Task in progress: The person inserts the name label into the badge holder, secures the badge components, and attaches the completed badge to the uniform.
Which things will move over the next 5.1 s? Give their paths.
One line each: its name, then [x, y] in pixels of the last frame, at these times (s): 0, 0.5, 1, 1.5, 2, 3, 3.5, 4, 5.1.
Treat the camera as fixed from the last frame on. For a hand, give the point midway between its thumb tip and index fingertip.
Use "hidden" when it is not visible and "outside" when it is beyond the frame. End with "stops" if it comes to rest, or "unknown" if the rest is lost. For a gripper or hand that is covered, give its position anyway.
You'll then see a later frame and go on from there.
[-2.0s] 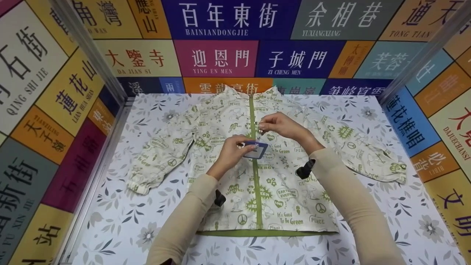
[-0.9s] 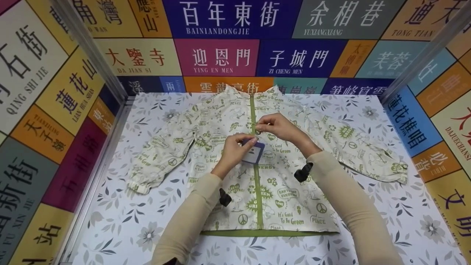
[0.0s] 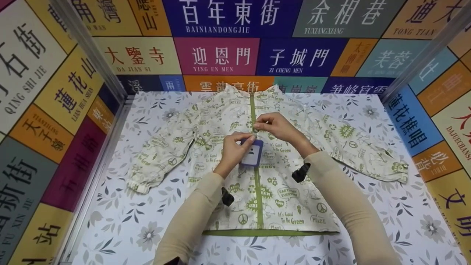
blue badge holder with pin clip: [252, 153] [251, 152] [251, 148] [247, 145] [243, 143] [236, 155] [233, 157] stops
left hand: [259, 132] [260, 132] [257, 129] [247, 126] [228, 126] [225, 130] [224, 132] [227, 131] [227, 124]
right hand: [259, 124] [258, 121] [256, 116] [252, 114] [250, 113] [239, 123] [237, 126] stops

